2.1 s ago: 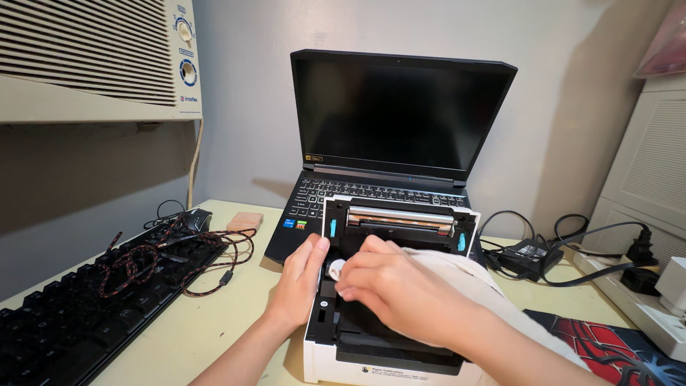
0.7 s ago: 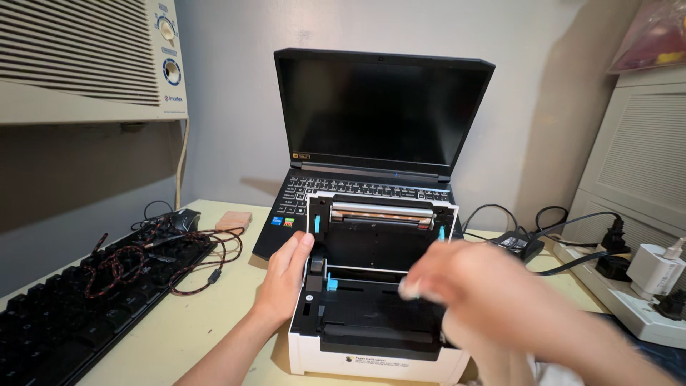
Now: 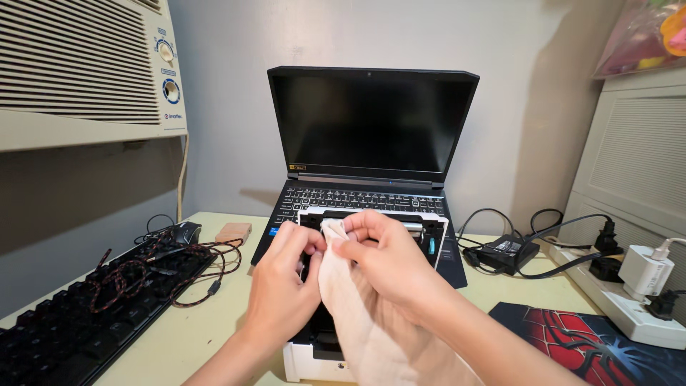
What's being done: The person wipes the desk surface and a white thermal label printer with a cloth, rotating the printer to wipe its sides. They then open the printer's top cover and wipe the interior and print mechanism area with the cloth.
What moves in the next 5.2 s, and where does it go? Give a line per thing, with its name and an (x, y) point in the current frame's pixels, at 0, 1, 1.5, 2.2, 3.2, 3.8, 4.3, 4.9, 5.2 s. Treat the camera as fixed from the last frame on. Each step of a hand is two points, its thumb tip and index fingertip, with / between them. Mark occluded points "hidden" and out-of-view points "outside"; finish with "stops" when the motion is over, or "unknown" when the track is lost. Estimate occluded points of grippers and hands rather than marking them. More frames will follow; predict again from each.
white cloth: (375, 322) (218, 291) (218, 313) (267, 307) (260, 321) (245, 341) (262, 335) (272, 338) (274, 336)
left hand: (319, 255)/(317, 247) (185, 144)/(180, 151) (311, 277)/(312, 263) (386, 324)/(399, 317) (397, 311)/(411, 306) (349, 305)/(366, 301) (397, 331)/(429, 328) (418, 324)/(444, 308) (412, 345)/(438, 342)
right hand: (337, 243)/(335, 234) (396, 250)/(391, 227) (420, 245)/(413, 223) (434, 244)/(424, 221) (437, 243)/(437, 205) (437, 240)/(421, 230) (438, 241)/(422, 236) stops

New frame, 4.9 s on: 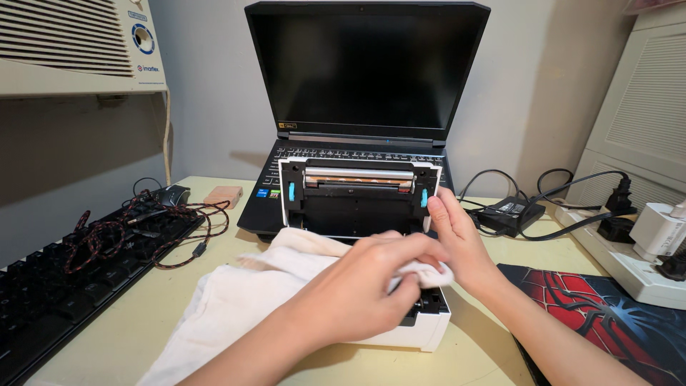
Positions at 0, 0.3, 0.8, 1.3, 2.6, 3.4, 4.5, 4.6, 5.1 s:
white cloth: (252, 298) (254, 296) (252, 297) (248, 293) (245, 296) (229, 301) (224, 285) (211, 292) (250, 312)
left hand: (411, 283)/(439, 266) (403, 305)/(431, 301) (399, 293)/(427, 288) (393, 294)/(422, 289) (381, 308)/(413, 303) (352, 297)/(392, 288) (340, 297)/(372, 293) (312, 284)/(340, 283) (350, 223)/(358, 197)

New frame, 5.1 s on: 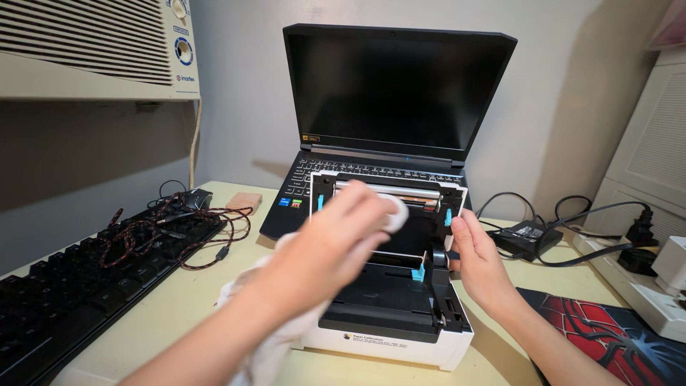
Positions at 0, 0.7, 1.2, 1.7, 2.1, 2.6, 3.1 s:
white cloth: (281, 322) (269, 294) (282, 287) (279, 291) (294, 331) (272, 294) (276, 298)
left hand: (378, 241)/(388, 216) (399, 286)/(412, 266) (426, 255)/(426, 237) (422, 270)/(421, 243) (367, 272)/(370, 263) (398, 292)/(410, 285) (410, 281)/(426, 277)

